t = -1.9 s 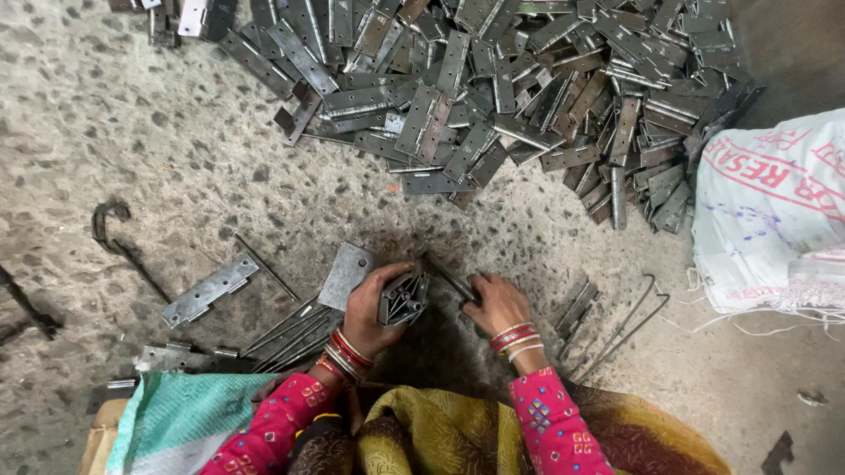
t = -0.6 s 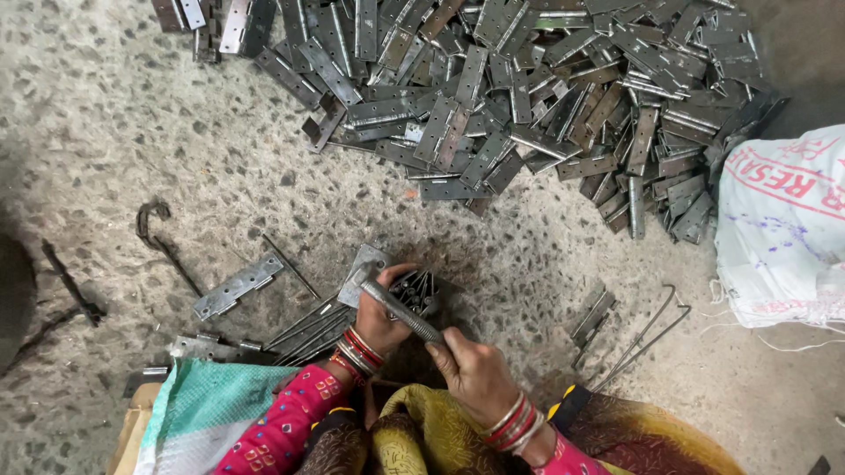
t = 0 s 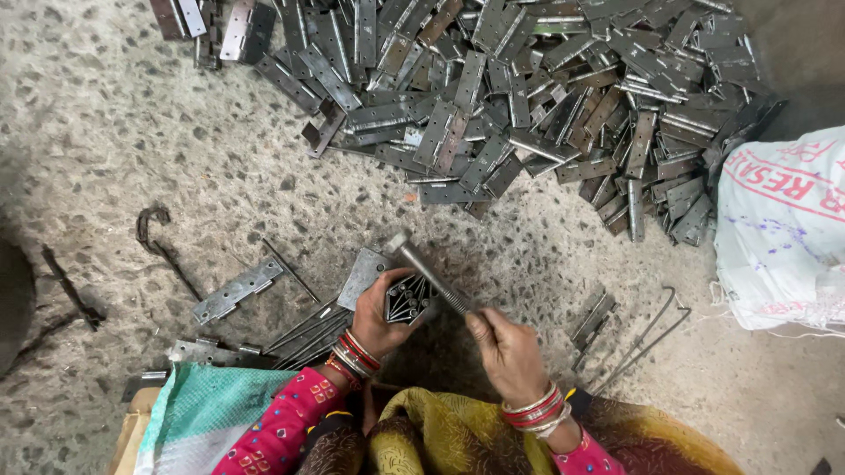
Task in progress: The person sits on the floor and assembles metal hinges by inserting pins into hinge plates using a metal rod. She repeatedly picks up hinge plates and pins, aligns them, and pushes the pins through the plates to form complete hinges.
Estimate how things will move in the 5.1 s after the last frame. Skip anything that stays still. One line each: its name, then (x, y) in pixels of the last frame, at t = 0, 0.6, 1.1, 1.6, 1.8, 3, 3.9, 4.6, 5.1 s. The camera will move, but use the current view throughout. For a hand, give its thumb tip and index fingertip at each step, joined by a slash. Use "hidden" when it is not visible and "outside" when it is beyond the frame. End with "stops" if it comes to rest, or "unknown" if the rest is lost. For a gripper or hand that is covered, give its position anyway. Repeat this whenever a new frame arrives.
large steel bolt: (436, 280) (425, 288) (458, 286) (449, 289) (449, 288) (461, 291) stops
stack of metal hinges: (409, 298) (409, 304) (409, 302) (282, 257) outside hidden hidden hidden hidden
stack of metal hinges: hidden hidden hidden hidden hidden hidden (385, 297) (342, 281) (346, 288)
left hand: (425, 313)/(410, 270) (429, 313)/(411, 272) (427, 315)/(412, 276) (277, 240)/(280, 232) outside (347, 268)/(351, 255) (387, 279)/(386, 273) (347, 264)/(357, 253) (354, 267)/(362, 260)
right hand: (470, 321)/(470, 320) (466, 334)/(462, 336) (484, 316)/(498, 314) (476, 308)/(491, 293) (478, 307)/(493, 295) (510, 191)/(512, 199) (415, 308)/(407, 307) (445, 164)/(470, 157) (373, 285)/(393, 264)

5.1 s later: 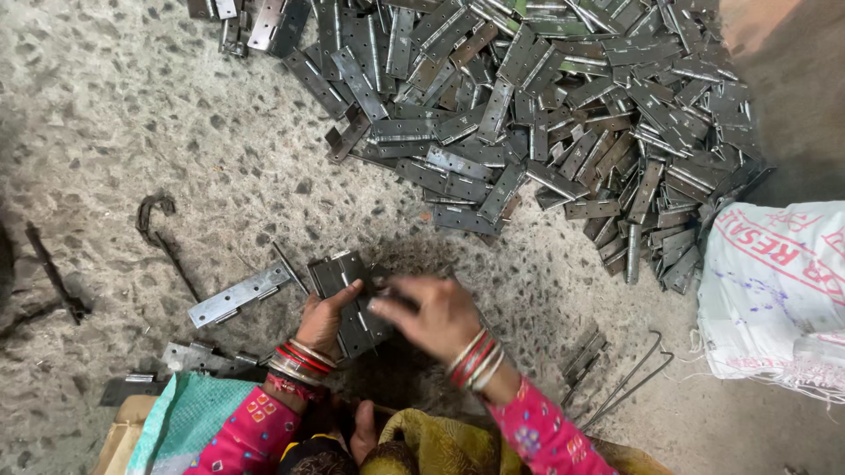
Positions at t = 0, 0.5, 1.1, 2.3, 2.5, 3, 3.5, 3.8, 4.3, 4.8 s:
stack of metal hinges: (350, 302) (352, 302) (355, 305) (348, 305) (354, 308) (354, 307) (351, 304) (351, 307) (348, 303) (304, 277)
left hand: (359, 280)/(366, 273) (363, 285)/(369, 277) (361, 283)/(374, 275) (363, 287)/(372, 281) (358, 295)/(370, 291) (361, 298)/(370, 287) (357, 293)/(367, 284) (354, 297)/(361, 287) (349, 287)/(368, 278) (279, 257)/(306, 245)
right hand: (382, 303)/(400, 280) (508, 216)/(515, 215) (391, 338)/(399, 326) (373, 348)/(390, 318) (458, 209)/(476, 184) (491, 209)/(494, 198) (386, 294)/(403, 266) (452, 183)/(465, 160) (443, 204)/(452, 210) (406, 319)/(410, 298)

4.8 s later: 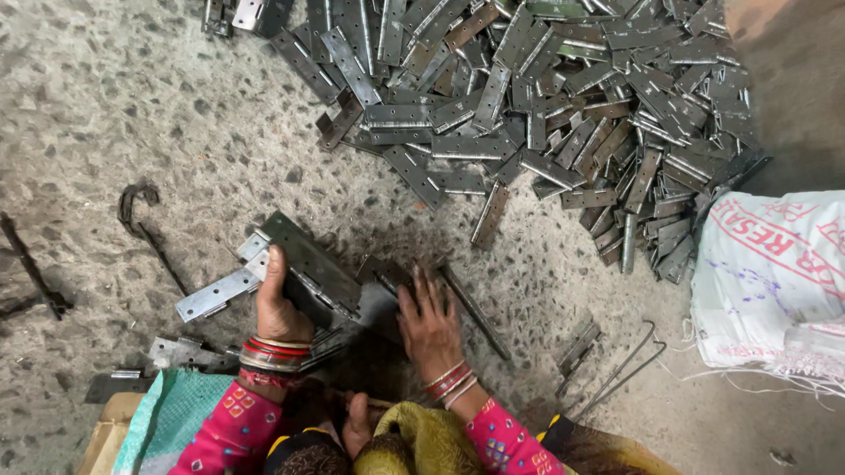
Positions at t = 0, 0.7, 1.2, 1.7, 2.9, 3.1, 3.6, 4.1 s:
stack of metal hinges: (301, 270) (338, 294) (334, 292) (327, 293) (325, 293) (324, 292) (327, 293) (343, 298)
left hand: (276, 250)/(303, 237) (334, 275)/(353, 265) (338, 282)/(343, 266) (331, 281)/(329, 263) (329, 270)/(337, 266) (329, 271)/(336, 265) (329, 268)/(339, 265) (355, 291)/(360, 278)
right hand: (404, 313)/(408, 292) (395, 259)/(402, 252) (426, 205)/(439, 187) (509, 211)/(496, 203) (419, 313)/(413, 319) (431, 304)/(414, 323) (410, 316)/(411, 311) (341, 381)/(359, 325)

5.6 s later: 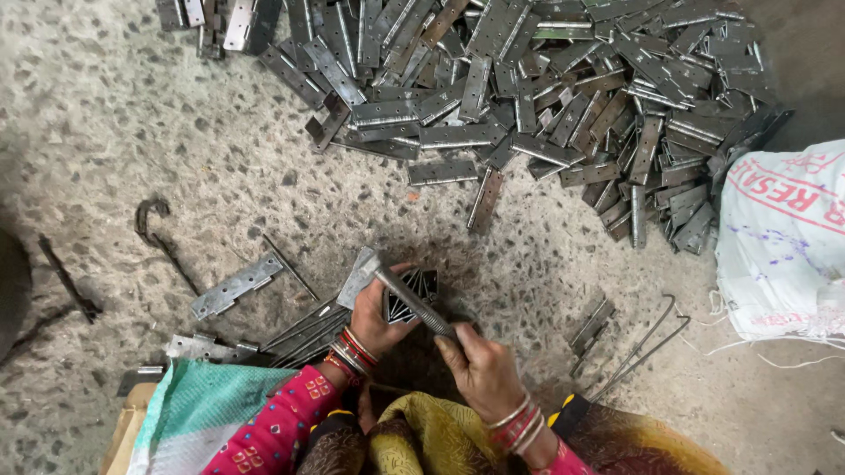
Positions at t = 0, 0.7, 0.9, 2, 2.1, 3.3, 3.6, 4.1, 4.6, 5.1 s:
large steel bolt: (416, 303) (419, 300) (420, 307) (465, 283) stops
stack of metal hinges: (411, 294) (407, 294) (406, 294) (381, 271) (368, 270) hidden hidden hidden hidden hidden
rusty brown hinge: (485, 199) (485, 199) (485, 199) (485, 199) (485, 199) (485, 199) (495, 201) (491, 216) (495, 214) hidden
left hand: (423, 315)/(405, 265) (420, 312)/(403, 263) (420, 313)/(405, 269) (409, 295)/(398, 270) (393, 281)/(386, 263) (346, 250)/(355, 236) (343, 257)/(348, 247) (348, 260)/(355, 249) (359, 262)/(364, 249) (344, 258)/(359, 250)
right hand: (438, 337)/(444, 335) (459, 346)/(456, 338) (450, 336)/(450, 331) (484, 306)/(497, 298) (483, 306)/(498, 298) (491, 226)/(516, 228) (482, 217)/(527, 207) (480, 231)/(515, 228) (494, 226)/(516, 215) (450, 200)/(456, 175)

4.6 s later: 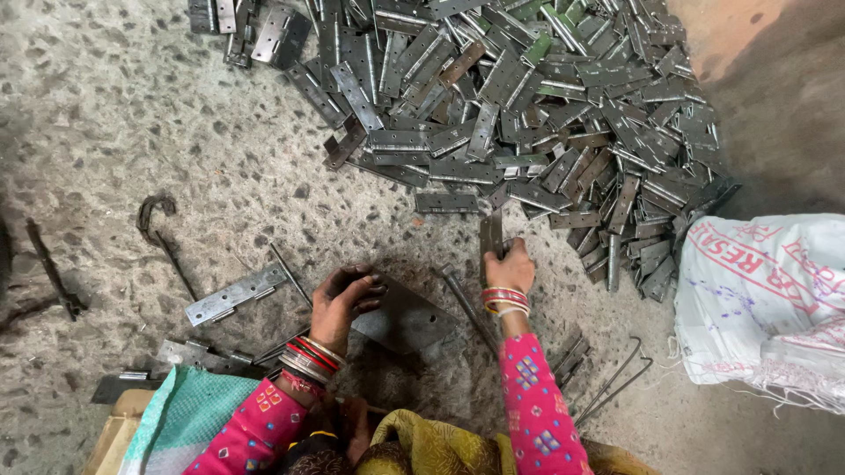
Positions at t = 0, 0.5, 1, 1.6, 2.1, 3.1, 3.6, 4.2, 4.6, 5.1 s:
left hand: (364, 278)/(369, 266) (351, 273)/(364, 266) (350, 273)/(364, 266) (356, 281)/(361, 273) (348, 279)/(353, 273) (342, 281)/(339, 271) (330, 273)/(340, 266) (338, 280)/(333, 269) (316, 272)/(335, 263) (341, 297)/(347, 278)
right hand: (488, 251)/(509, 242) (446, 224)/(453, 200) (452, 233)/(455, 211) (441, 200)/(455, 181) (457, 208)/(472, 188) (407, 184)/(407, 147) (394, 220)/(392, 210) (387, 207)/(395, 201) (390, 237)/(386, 237) (464, 143)/(492, 144)

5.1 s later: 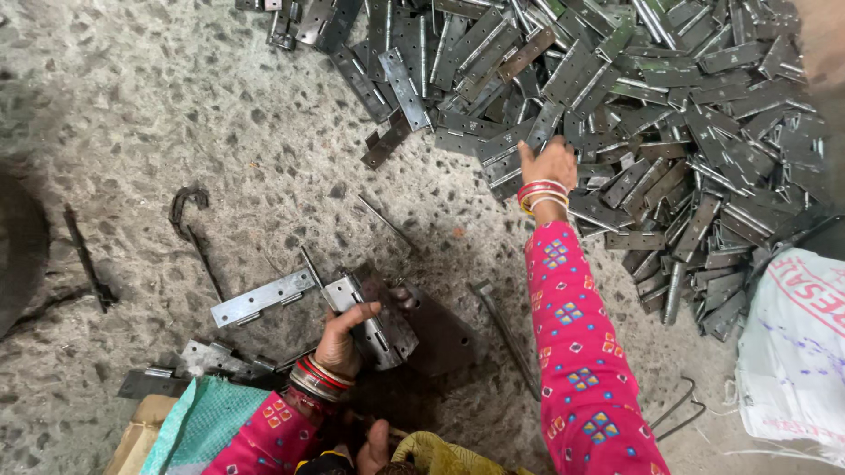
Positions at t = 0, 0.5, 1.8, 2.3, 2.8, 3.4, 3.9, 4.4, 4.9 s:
large steel bolt: (504, 336) (504, 336) (504, 336) (504, 336) (504, 336) (504, 336) (517, 333) (542, 325) (494, 381)
stack of metal hinges: (371, 317) (366, 316) (366, 316) (377, 321) (374, 318) (400, 335) (448, 345) (455, 354) (448, 351)
left hand: (369, 310)/(378, 289) (366, 309)/(376, 291) (361, 299)/(377, 296) (369, 299)/(389, 291) (367, 297)/(389, 291) (401, 322)/(415, 313) (465, 366)/(455, 314) (457, 369)/(464, 315) (457, 370)/(459, 316)
right hand: (520, 147)/(551, 150) (546, 196)/(538, 199) (494, 376)/(480, 357) (469, 354)/(469, 347) (452, 364)/(455, 358) (390, 412)/(418, 348) (512, 359)/(530, 341) (527, 341)/(537, 337) (487, 401)/(488, 387)

